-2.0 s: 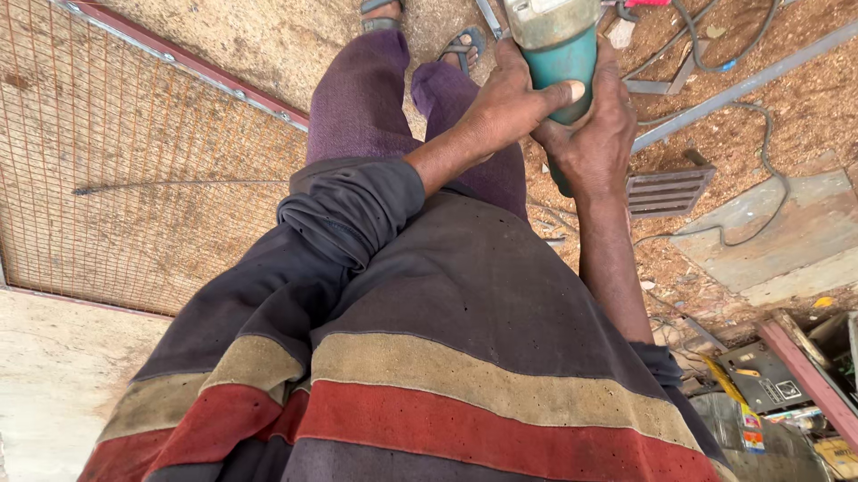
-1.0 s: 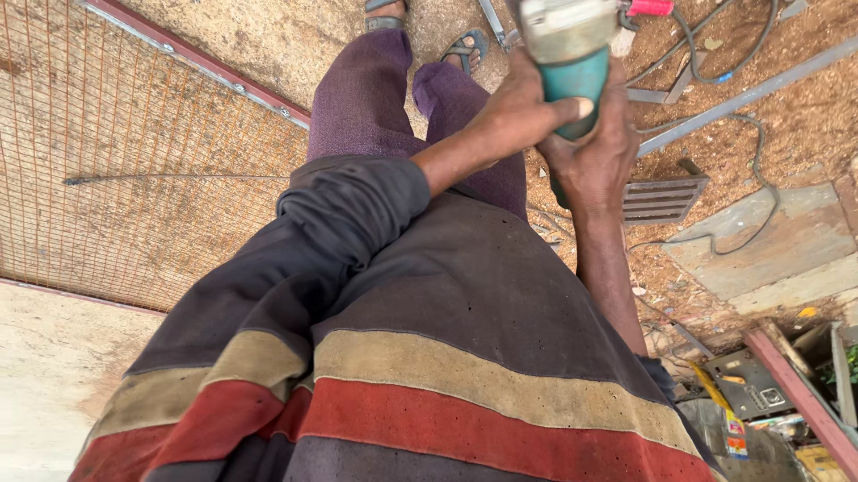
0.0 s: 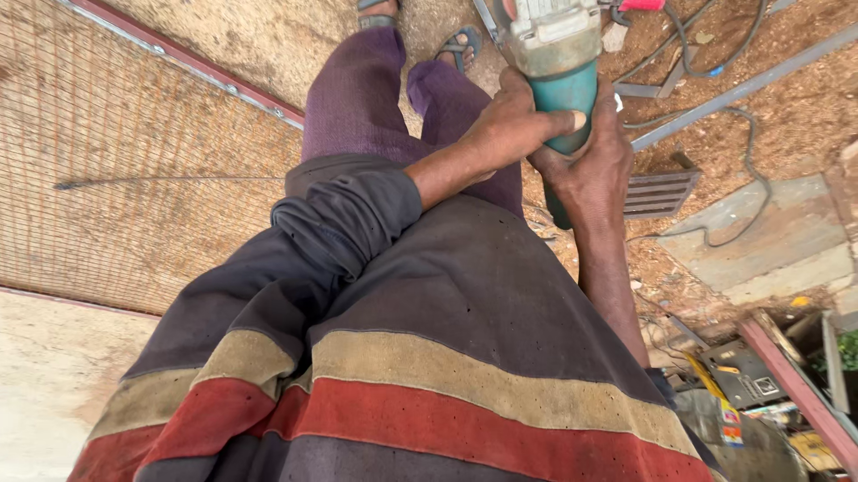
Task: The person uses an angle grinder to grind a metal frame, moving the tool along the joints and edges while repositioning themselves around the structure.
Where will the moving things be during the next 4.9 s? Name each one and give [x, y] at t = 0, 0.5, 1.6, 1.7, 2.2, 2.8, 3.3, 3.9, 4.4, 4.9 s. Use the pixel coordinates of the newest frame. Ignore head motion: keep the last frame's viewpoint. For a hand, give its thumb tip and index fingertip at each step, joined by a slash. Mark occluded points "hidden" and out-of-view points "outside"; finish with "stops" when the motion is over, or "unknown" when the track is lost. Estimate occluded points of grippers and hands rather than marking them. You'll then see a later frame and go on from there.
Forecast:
teal angle grinder: [560, 80] [542, 102] [557, 108] [553, 110] [559, 100] [571, 78] [570, 65] [559, 33] [557, 20] [565, 55]
left hand: [573, 117]/[522, 76] [558, 138]/[511, 96] [573, 145]/[520, 111] [574, 139]/[518, 109] [574, 136]/[530, 80] [581, 110]/[532, 54] [579, 94]/[530, 35] [573, 82]/[559, 5] [572, 69]/[526, 18] [573, 86]/[547, 44]
right hand: [526, 136]/[597, 73] [516, 162]/[580, 92] [530, 163]/[589, 106] [526, 169]/[582, 100] [526, 154]/[601, 93] [527, 130]/[609, 70] [525, 113]/[608, 54] [529, 103]/[601, 34] [528, 88]/[606, 17] [536, 112]/[611, 41]

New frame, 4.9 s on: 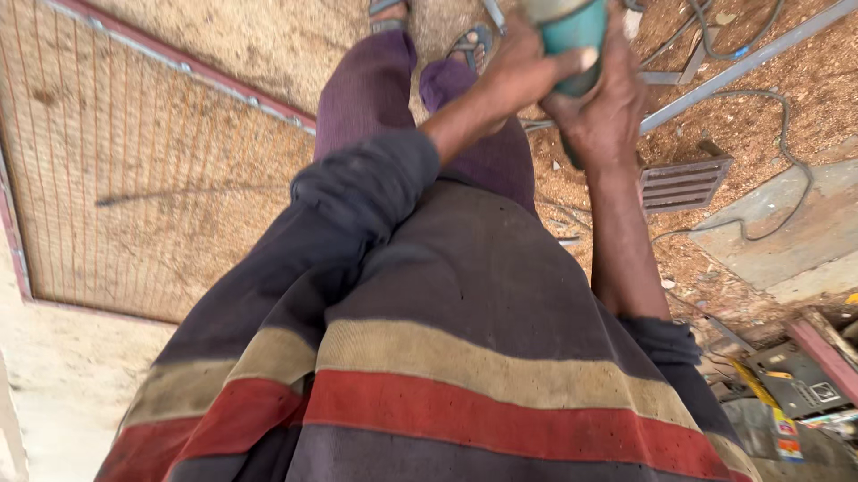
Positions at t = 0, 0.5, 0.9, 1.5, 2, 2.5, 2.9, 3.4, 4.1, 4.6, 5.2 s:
teal angle grinder: [570, 29] [559, 20] [564, 22] [529, 38] [533, 41] [530, 48] [528, 43] [537, 39] [524, 31] [524, 23] [523, 7]
left hand: [579, 61]/[550, 22] [577, 52]/[521, 13] [579, 55]/[525, 14] [554, 76]/[496, 40] [552, 77]/[494, 49] [551, 81]/[498, 58] [552, 81]/[496, 58] [550, 85]/[495, 55] [546, 82]/[491, 37] [540, 79]/[504, 22] [542, 65]/[507, 15]
right hand: [543, 90]/[615, 9] [531, 83]/[601, 2] [533, 84]/[603, 5] [510, 106]/[569, 24] [504, 104]/[567, 30] [512, 105]/[568, 27] [512, 100]/[567, 22] [517, 104]/[572, 27] [515, 99]/[581, 19] [515, 102]/[582, 21] [520, 98]/[578, 9]

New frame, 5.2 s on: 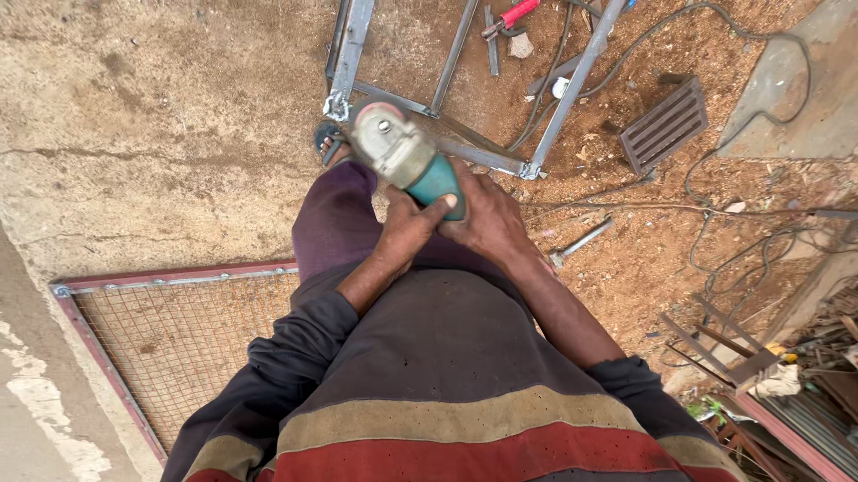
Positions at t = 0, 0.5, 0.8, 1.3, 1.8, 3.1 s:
teal angle grinder: [418, 169] [609, 154] [667, 172] [715, 159] [632, 88] [506, 107]
welded steel frame: [452, 87] [400, 95] [332, 103] [284, 141] [322, 214] [380, 238]
left hand: [449, 198]/[415, 172] [534, 140]/[493, 100] [475, 96]/[431, 60] [395, 121]/[384, 112] [362, 231]/[360, 226] [533, 109]/[514, 75]
right hand: [444, 226]/[455, 154] [567, 210]/[615, 158] [628, 225]/[675, 176] [674, 215]/[722, 166] [611, 154]/[655, 79] [516, 157]/[513, 81]

